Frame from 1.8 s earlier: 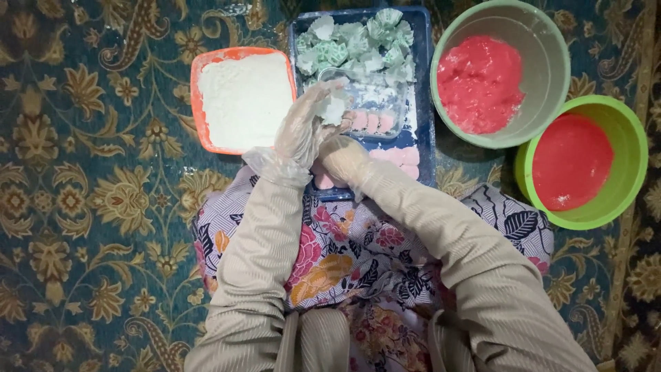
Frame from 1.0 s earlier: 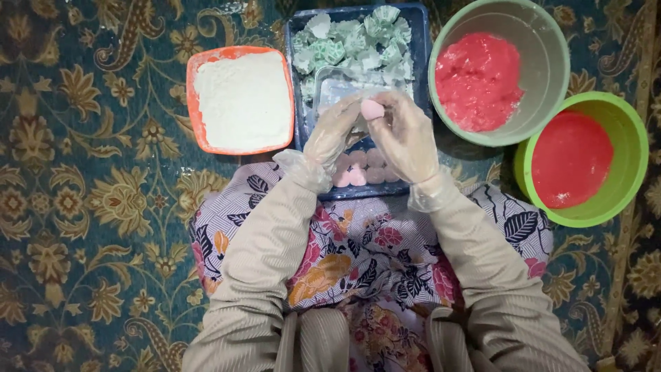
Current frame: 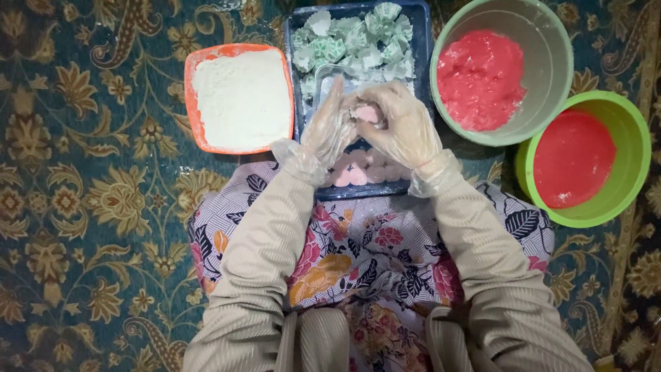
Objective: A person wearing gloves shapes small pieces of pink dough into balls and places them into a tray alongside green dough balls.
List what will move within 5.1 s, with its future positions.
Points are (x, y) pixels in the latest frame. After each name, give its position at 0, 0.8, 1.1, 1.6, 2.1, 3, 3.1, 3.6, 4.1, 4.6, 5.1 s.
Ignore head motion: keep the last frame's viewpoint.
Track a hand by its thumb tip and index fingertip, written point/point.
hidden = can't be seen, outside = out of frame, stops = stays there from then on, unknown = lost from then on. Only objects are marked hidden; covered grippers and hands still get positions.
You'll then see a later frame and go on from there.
pink dough ball: (366, 114) hidden hidden (324, 103) stops
pink dough ball: (342, 161) (342, 161) (342, 161) (342, 161) (342, 161) (342, 161) (333, 161) (352, 146) (377, 127) (406, 104) (385, 110)
green paper cup liner: hidden hidden hidden hidden hidden (352, 104) (352, 103) (364, 103) (363, 96) (363, 96) (373, 120)
left hand: (340, 77)/(380, 83) (330, 100)/(315, 105) (321, 104)/(314, 103) (320, 110)/(316, 108) (319, 95)/(321, 87) (348, 102)/(365, 85) (354, 99)/(360, 83) (368, 109)/(368, 80) (354, 93)/(362, 74) (358, 89)/(364, 68) (389, 105)/(393, 87)
right hand: (363, 120)/(361, 97) (337, 97)/(331, 97) (321, 103)/(312, 101) (338, 49)/(346, 54) (341, 54)/(347, 57) (341, 159)/(340, 153) (334, 169)/(340, 166) (332, 165)/(338, 165) (333, 179)/(335, 174) (400, 117)/(400, 93) (379, 112)/(384, 95)

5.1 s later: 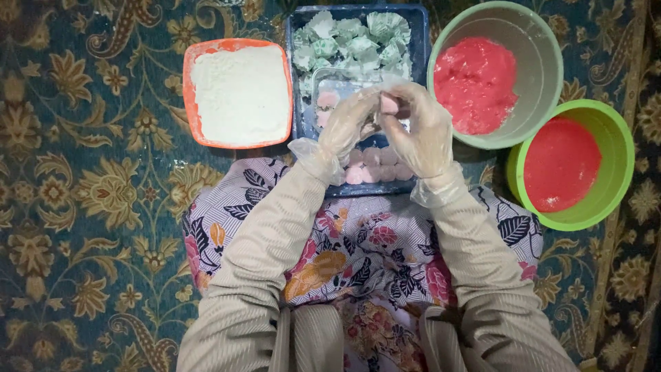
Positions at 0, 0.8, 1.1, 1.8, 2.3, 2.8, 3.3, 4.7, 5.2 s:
pink dough ball: (388, 103) (373, 108) (375, 91) hidden hidden hidden hidden hidden hidden
pink dough ball: (354, 157) (354, 157) (354, 157) (354, 157) (354, 157) (354, 157) (354, 157) hidden (365, 134)
green paper cup liner: (374, 116) (371, 112) (371, 97) hidden hidden hidden hidden hidden hidden
green paper cup liner: hidden hidden hidden hidden hidden hidden (376, 68) (346, 93) (348, 95)
left hand: (391, 100)/(395, 84) (358, 95)/(364, 66) (350, 72)/(363, 76) (333, 99)/(337, 94) (331, 108)/(332, 99) (342, 109)/(341, 80) (371, 80)/(380, 56) (347, 98)/(348, 75) (352, 97)/(348, 78)
right hand: (382, 106)/(388, 89) (362, 114)/(366, 85) (377, 88)/(374, 80) (352, 98)/(349, 97) (345, 102)/(339, 96) (378, 47)/(377, 41) (383, 82)/(395, 93) (349, 155)/(353, 153) (363, 146)/(358, 131)

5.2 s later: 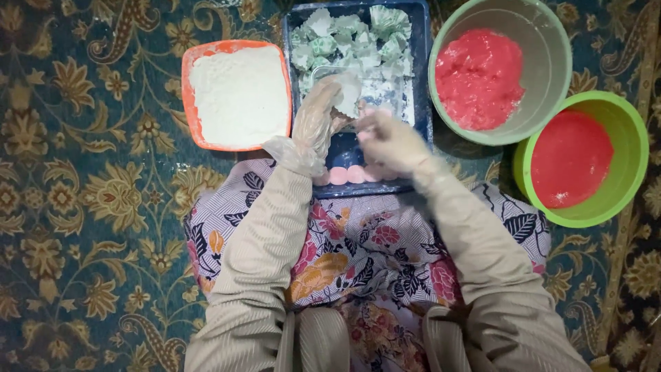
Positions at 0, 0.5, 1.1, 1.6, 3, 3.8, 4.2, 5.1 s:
pink dough ball: (366, 134) (380, 106) (373, 106) (385, 90) hidden hidden hidden hidden
green paper cup liner: (347, 95) (365, 110) (371, 116) hidden hidden hidden hidden hidden
green paper cup liner: hidden hidden hidden hidden hidden hidden (385, 54) (362, 106)
left hand: (351, 97)/(346, 77) (371, 98)/(368, 88) (363, 104)/(366, 88) (348, 80)/(347, 82) (342, 56)/(349, 44) (367, 73)/(372, 48) (380, 43)/(375, 43) (355, 100)/(350, 91)
right hand: (364, 147)/(358, 131) (368, 119)/(380, 87) (367, 131)/(378, 84) (390, 89)/(386, 86) (393, 88)/(382, 74) (397, 81)/(387, 70) (390, 63)/(398, 50) (382, 134)/(382, 130)

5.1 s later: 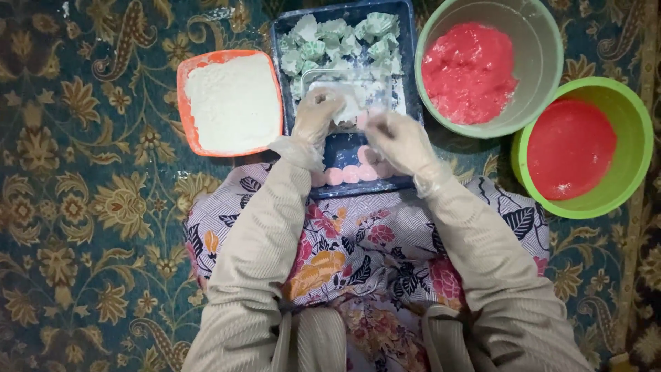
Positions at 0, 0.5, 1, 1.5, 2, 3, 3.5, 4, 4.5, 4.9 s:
pink dough ball: (366, 154) (353, 156) (357, 153) (374, 107) (363, 108) (362, 103) (361, 101) hidden hidden hidden
green paper cup liner: (348, 104) (340, 102) (345, 101) (358, 110) (362, 117) hidden hidden hidden hidden hidden
left hand: (340, 99)/(336, 91) (344, 108)/(332, 89) (354, 118)/(336, 84) (360, 79)/(347, 83) (345, 72)/(360, 90) (362, 136)/(358, 73) (365, 123)/(361, 77) (343, 41)/(330, 48) (344, 30)/(341, 37) (352, 62)/(350, 68)
right hand: (366, 131)/(367, 127) (352, 166)/(357, 151) (357, 154)/(347, 146) (365, 113)/(372, 93) (366, 131)/(369, 88) (377, 83)/(381, 89) (370, 98)/(362, 86) (396, 129)/(392, 113) (390, 130)/(387, 111) (392, 87)/(394, 77)

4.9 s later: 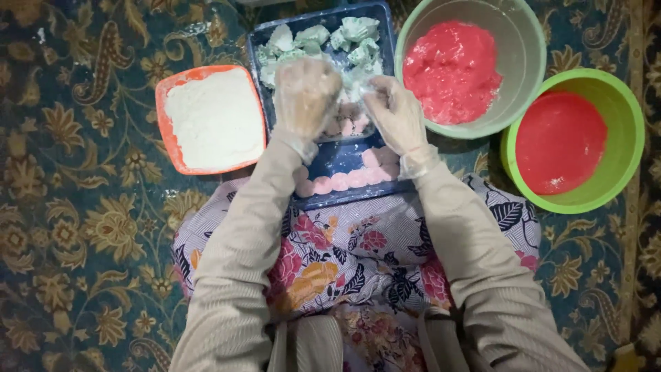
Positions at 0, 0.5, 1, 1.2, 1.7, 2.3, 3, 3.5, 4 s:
pink dough ball: (371, 157) (371, 157) (371, 157) (371, 157) (354, 163) hidden hidden (350, 115) (351, 120)
green paper cup liner: (349, 86) (342, 122) (346, 124) (337, 119) (341, 117) (321, 103) (332, 126) stops
left hand: (325, 72)/(323, 78) (349, 130)/(329, 105) (351, 133)/(348, 112) (339, 128)/(343, 103) (350, 129)/(329, 98) (332, 110)/(315, 89) (336, 105)/(340, 108) (339, 99)/(344, 102) (337, 102)/(345, 104)
right hand: (367, 95)/(369, 85) (351, 120)/(353, 117) (361, 124)/(359, 123) (376, 150)/(377, 151) (351, 170)/(358, 160) (342, 170)/(341, 164) (328, 126)/(328, 114) (337, 115)/(338, 104) (343, 125)/(344, 111)

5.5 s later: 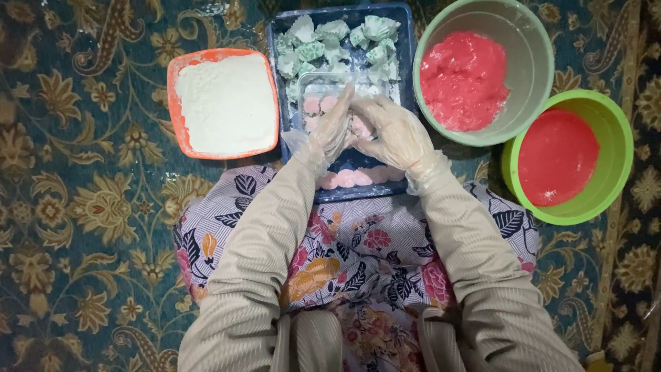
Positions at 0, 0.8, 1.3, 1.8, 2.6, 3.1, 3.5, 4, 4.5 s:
pink dough ball: (360, 126) (370, 120) (369, 122) (371, 122) stops
green paper cup liner: hidden hidden hidden hidden hidden (349, 35) (387, 114) (372, 124) (357, 111)
left hand: (357, 83)/(367, 100) (378, 143)/(370, 98) (373, 142)/(365, 107) (378, 119)/(367, 97) (335, 42)/(342, 38) (359, 38)/(337, 46) (382, 110)/(364, 116) (378, 122)/(370, 106) (365, 96)/(358, 84)
right hand: (351, 139)/(347, 103) (386, 89)/(387, 87) (373, 93)/(375, 93) (378, 103)/(376, 101) (407, 142)/(404, 126) (402, 125)/(394, 113) (374, 121)/(384, 93) (382, 114)/(379, 114) (404, 161)/(401, 164)

